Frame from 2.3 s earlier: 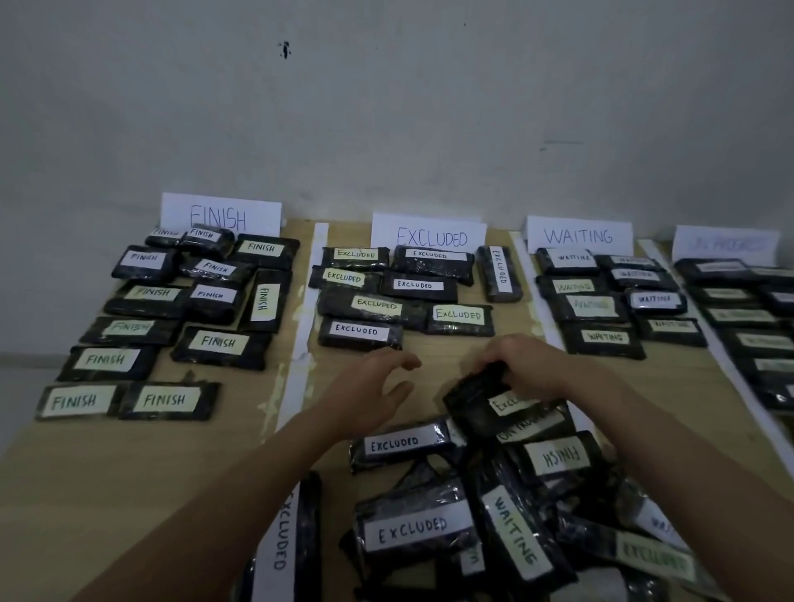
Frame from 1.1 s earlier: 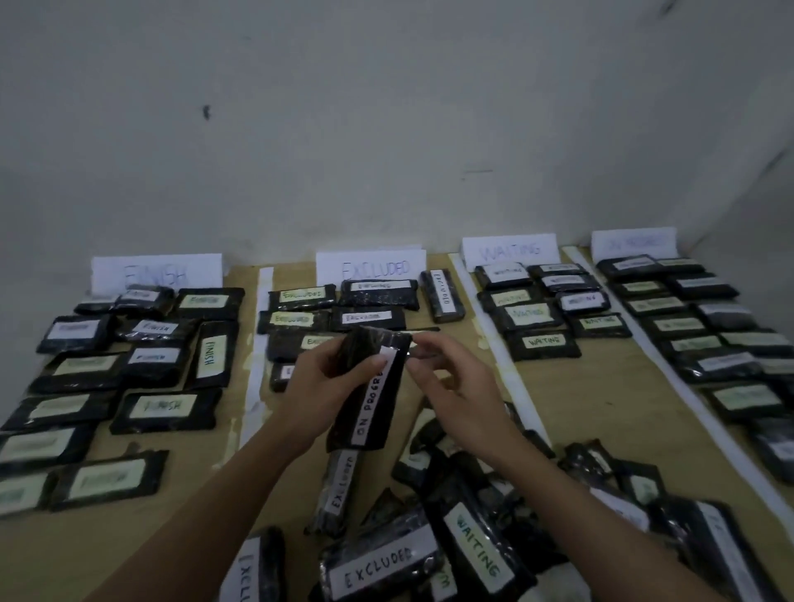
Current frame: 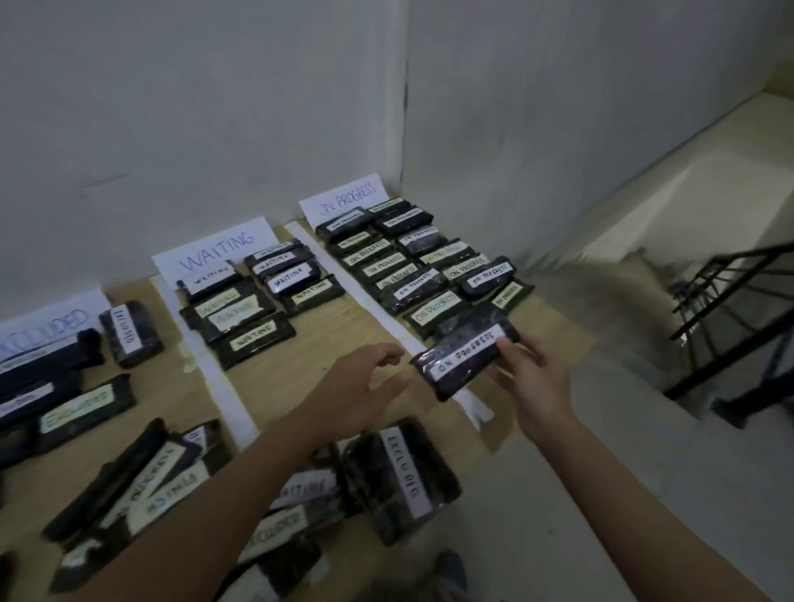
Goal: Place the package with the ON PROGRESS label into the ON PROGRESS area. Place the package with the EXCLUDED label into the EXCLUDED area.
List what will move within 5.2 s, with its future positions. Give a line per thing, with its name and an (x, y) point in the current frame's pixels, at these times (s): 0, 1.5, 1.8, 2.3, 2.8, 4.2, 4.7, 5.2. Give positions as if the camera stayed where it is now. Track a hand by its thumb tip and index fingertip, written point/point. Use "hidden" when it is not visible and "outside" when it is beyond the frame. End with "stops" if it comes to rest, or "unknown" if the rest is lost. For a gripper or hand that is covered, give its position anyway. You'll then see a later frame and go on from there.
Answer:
black package with white ON PROGRESS label: (466, 353) (531, 324) (531, 324) hidden hidden hidden hidden hidden
black package with yellow EXCLUDED label: (105, 478) (105, 478) (105, 478) (110, 479) (8, 464) (46, 457) (56, 449) (56, 449)
black package with faded yellow EXCLUDED label: (101, 524) (101, 524) (101, 524) (101, 524) (101, 524) (101, 524) (99, 524) outside
left hand: (408, 367)/(406, 342) (342, 391)/(339, 375) (225, 444)/(225, 421) (49, 512)/(58, 482) outside outside outside outside
right hand: (499, 340)/(500, 330) (387, 372)/(370, 370) (273, 415)/(256, 418) (137, 444)/(112, 446) (65, 444)/(53, 441) (79, 463)/(57, 442) (115, 478)/(76, 509) outside

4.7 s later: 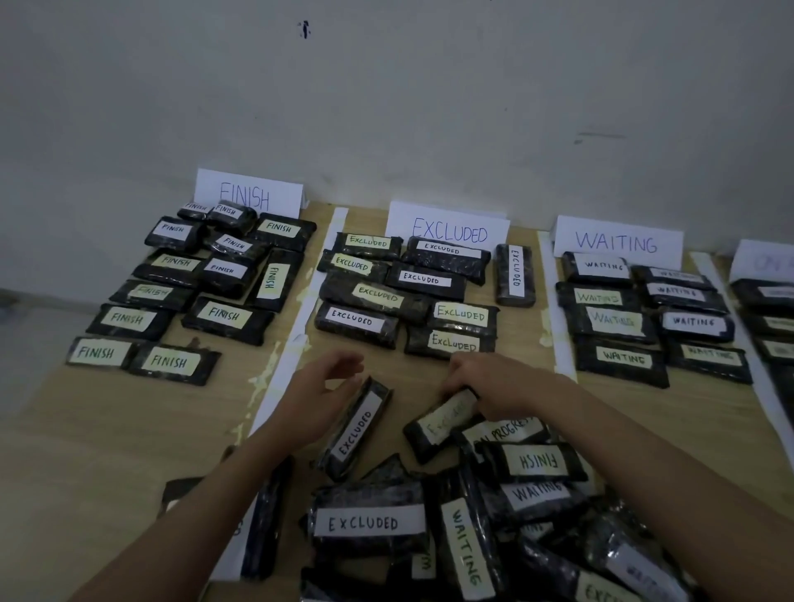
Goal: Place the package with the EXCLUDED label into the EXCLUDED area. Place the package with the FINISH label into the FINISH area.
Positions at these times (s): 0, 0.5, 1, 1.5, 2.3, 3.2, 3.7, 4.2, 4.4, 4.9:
black package with faded yellow EXCLUDED label: (444, 421) (354, 340) (341, 352) (348, 357) stops
slim black package with white EXCLUDED label: (356, 427) (356, 427) (356, 427) (427, 387) (435, 376) stops
small black package with white FINISH label: hidden hidden (523, 408) (532, 410) (546, 413) (579, 378) (434, 400) (269, 444) (246, 380) (223, 380)
left hand: (358, 372)/(363, 353) (326, 336)/(322, 327) (323, 338)/(308, 337) (350, 343)/(356, 333) (480, 376)/(491, 367) (529, 357)/(546, 354) (405, 403)/(408, 387) (217, 458)/(228, 433) (162, 420)/(172, 401) (153, 401)/(163, 387)
right hand: (471, 397)/(434, 394) (377, 344)/(371, 316) (378, 392)/(352, 375) (439, 399)/(427, 360) (551, 422)/(529, 396) (594, 402)/(605, 383) (437, 438)/(447, 360) (269, 477)/(275, 405) (234, 409)/(266, 357) (208, 396)/(223, 351)

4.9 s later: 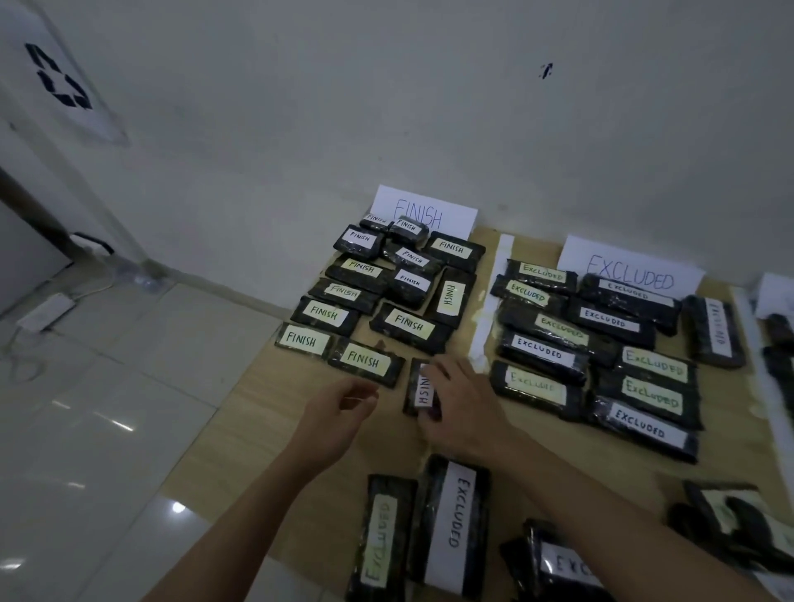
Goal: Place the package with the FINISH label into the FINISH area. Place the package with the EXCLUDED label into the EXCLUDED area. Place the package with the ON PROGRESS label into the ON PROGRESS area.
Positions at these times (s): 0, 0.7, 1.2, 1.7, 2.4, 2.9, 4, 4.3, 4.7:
thick black package with long white EXCLUDED label: (452, 525) (453, 524) (529, 390) (704, 414) (759, 411) stops
black package with yellow ON PROGRESS label: (719, 502) (719, 502) (719, 502) (719, 502) (719, 502) (708, 509) outside outside outside
left hand: (373, 396)/(380, 384) (439, 407)/(449, 397) (521, 369)/(513, 350) (697, 409)/(669, 364) (684, 451)/(678, 403) (673, 481)/(678, 455) outside outside outside
right hand: (415, 400)/(423, 359) (444, 493)/(449, 470) (537, 390)/(558, 352) (678, 438)/(751, 415) (739, 418)/outside (723, 534)/(681, 461) outside outside outside

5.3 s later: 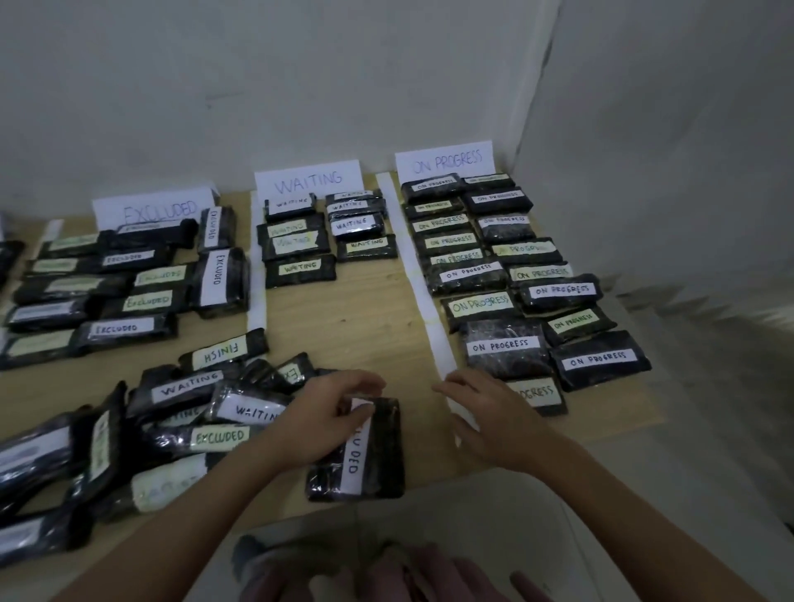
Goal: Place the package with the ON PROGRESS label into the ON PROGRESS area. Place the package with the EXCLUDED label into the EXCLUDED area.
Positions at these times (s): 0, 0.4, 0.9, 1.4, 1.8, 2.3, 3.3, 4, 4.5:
large square black package with white EXCLUDED label: (356, 449) (348, 447) (303, 328) (10, 372) (13, 389) (3, 395) outside stops
wide black package with white EXCLUDED label: (31, 457) (31, 457) (31, 457) (31, 457) (31, 457) (31, 457) (77, 354) (89, 369) (75, 364)
left hand: (373, 399)/(389, 379) (297, 414)/(312, 390) (236, 350)/(284, 345) outside outside outside outside outside (14, 367)/(31, 357)
right hand: (453, 418)/(435, 386) (367, 509)/(347, 383) (267, 391)/(328, 295) (52, 355)/(72, 334) (11, 379)/(46, 365) outside/(11, 374) (69, 385)/(80, 325) (102, 389)/(104, 336) (219, 351)/(200, 340)

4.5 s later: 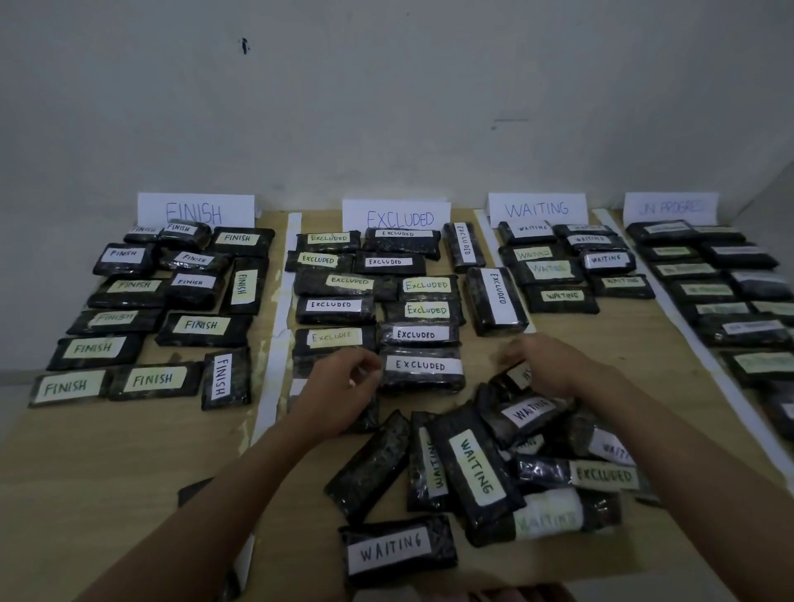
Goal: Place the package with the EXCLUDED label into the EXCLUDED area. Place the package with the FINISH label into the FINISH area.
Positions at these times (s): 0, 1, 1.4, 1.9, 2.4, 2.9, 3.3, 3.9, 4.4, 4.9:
black package with yellow FINISH label: (521, 376) (540, 330) (365, 388) (124, 418) (82, 423) stops
flat black package with yellow EXCLUDED label: (206, 538) (206, 538) (206, 538) (206, 538) (206, 538) (204, 556) (192, 506) (486, 332) (496, 357) (510, 357)
left hand: (378, 364)/(382, 356) (507, 330)/(517, 325) (322, 381)/(331, 377) (51, 507)/(45, 474) (82, 513)/(83, 477) (122, 531)/(127, 493) (148, 483)/(161, 450) (420, 360)/(427, 341) (447, 364)/(454, 347) (449, 371)/(454, 356)
right hand: (531, 374)/(493, 357) (570, 342)/(603, 311) (379, 412)/(369, 361) (116, 432)/(112, 390) (89, 448)/(79, 414) (227, 536)/(158, 538) (220, 510)/(191, 462) (485, 362)/(498, 312) (517, 370)/(498, 332) (484, 382)/(494, 379)

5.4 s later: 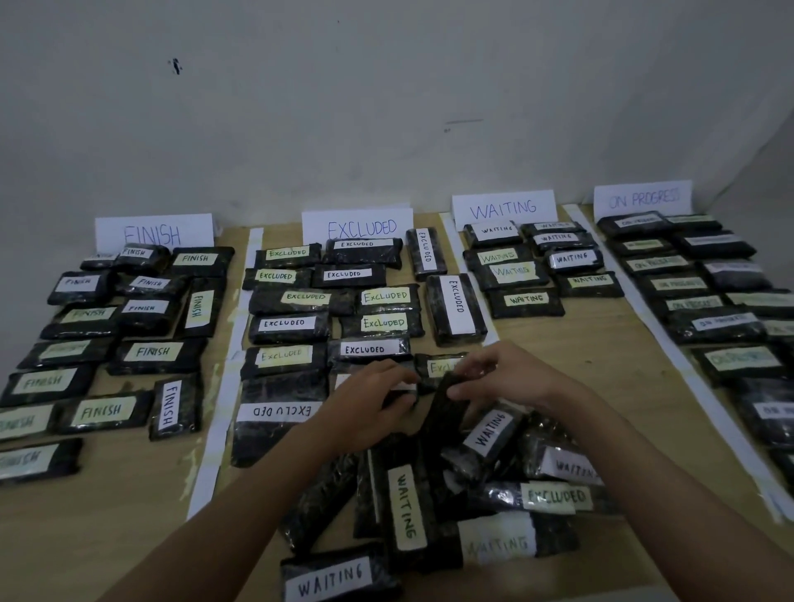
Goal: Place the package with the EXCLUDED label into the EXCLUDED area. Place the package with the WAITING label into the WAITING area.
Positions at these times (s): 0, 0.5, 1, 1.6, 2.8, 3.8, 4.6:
black package with white WAITING label: (444, 410) (458, 347) (434, 320) (533, 330) (625, 304) stops
glossy black package with white WAITING label: (566, 463) (566, 463) (566, 463) (566, 463) (592, 460) (564, 316) (569, 323)
left hand: (415, 390)/(420, 374) (434, 364)/(444, 350) (408, 339)/(413, 297) (533, 373)/(522, 329) (535, 392)/(530, 374) (525, 335)/(497, 311) (428, 385)/(434, 363)
right hand: (448, 395)/(451, 384) (499, 337)/(482, 305) (486, 343)/(480, 286) (528, 310)/(534, 312) (588, 458)/(570, 440) (550, 337)/(541, 298) (485, 442)/(444, 411)

